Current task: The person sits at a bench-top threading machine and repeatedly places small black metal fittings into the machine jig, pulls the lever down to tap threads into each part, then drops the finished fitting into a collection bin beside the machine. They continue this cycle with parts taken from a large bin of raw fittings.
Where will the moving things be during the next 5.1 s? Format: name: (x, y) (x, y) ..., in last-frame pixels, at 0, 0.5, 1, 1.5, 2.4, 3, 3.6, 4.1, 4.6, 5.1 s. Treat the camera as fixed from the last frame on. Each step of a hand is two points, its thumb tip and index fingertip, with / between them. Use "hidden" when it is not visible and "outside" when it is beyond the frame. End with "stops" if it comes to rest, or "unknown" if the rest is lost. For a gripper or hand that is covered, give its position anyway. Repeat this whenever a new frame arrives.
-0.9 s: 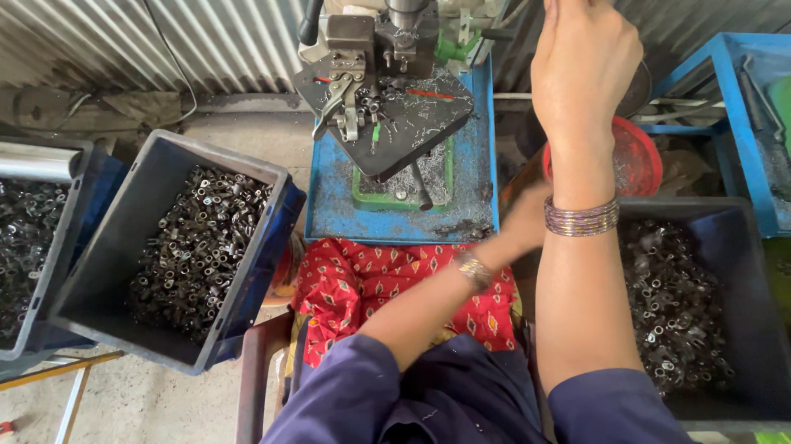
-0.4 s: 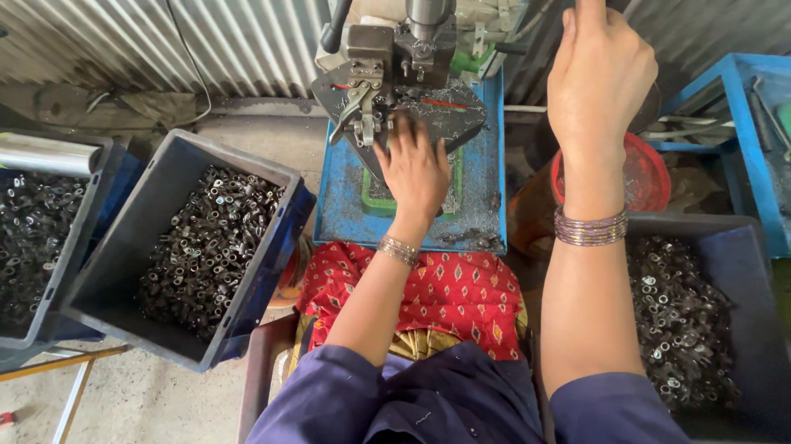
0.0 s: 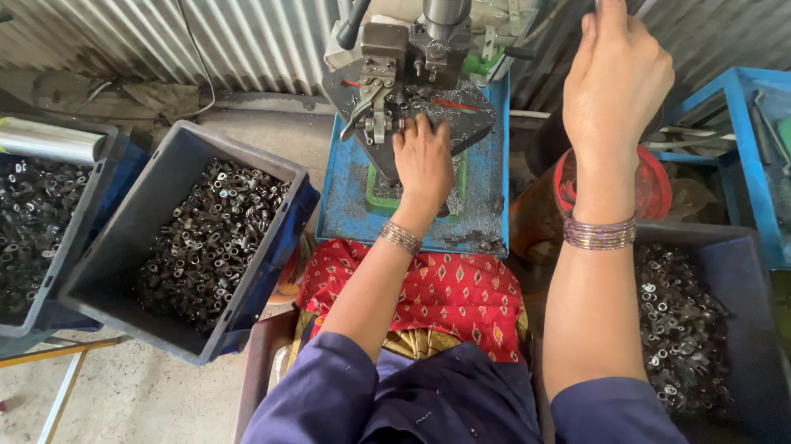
metal feed lever: hidden (600, 3) (603, 2) outside outside outside outside outside outside outside
metal toggle clamp: (371, 106) (371, 106) (371, 106) (386, 104) (409, 101) (411, 102) (411, 103) (409, 103) (408, 103) (398, 115)
small black metal fitting: hidden (421, 112) (424, 93) hidden hidden hidden hidden hidden hidden hidden
left hand: (439, 148)/(442, 130) (434, 103)/(431, 95) (436, 87)/(424, 84) (427, 95)/(415, 77) (394, 41)/(376, 55) (394, 40)/(376, 61) (398, 40)/(375, 65) (393, 42)/(380, 53) (391, 41)/(374, 64) (363, 69)/(344, 58)
right hand: (596, 28)/outside (597, 25)/outside (602, 35)/outside (603, 33)/outside (590, 34)/outside (590, 33)/outside (592, 29)/outside (586, 25)/outside (577, 21)/outside (576, 35)/outside

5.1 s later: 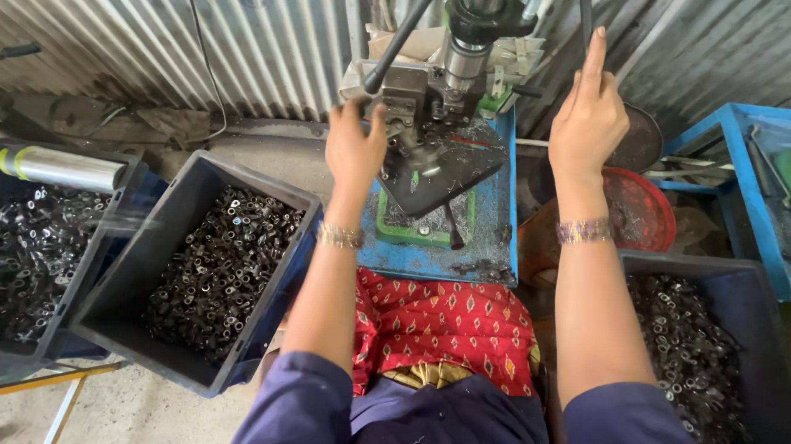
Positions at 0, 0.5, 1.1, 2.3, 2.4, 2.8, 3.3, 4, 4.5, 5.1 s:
metal feed lever: (586, 19) (606, 41) (612, 40) (591, 27) (595, 34) (601, 35) (588, 21) (590, 22) (588, 28) (587, 29)
metal toggle clamp: (410, 148) (386, 138) (386, 138) (386, 138) (386, 138) (400, 136) (414, 133) stops
small black metal fitting: hidden (425, 114) (352, 174) hidden hidden hidden hidden hidden hidden hidden
left hand: (378, 104)/(359, 93) (433, 109)/(428, 107) (359, 172)/(353, 152) (434, 109)/(441, 112) (439, 107)/(460, 116) (380, 96)/(356, 82) (394, 71)/(388, 72) (401, 73)/(384, 91) (400, 73)/(381, 93) (399, 74)/(379, 101)
right hand: (583, 76)/(605, 34) (606, 70)/(617, 26) (613, 74)/(625, 23) (591, 70)/(609, 18) (598, 74)/(614, 21) (605, 75)/(620, 22) (588, 77)/(603, 31) (592, 84)/(602, 35) (590, 81)/(600, 33) (588, 76)/(600, 33)

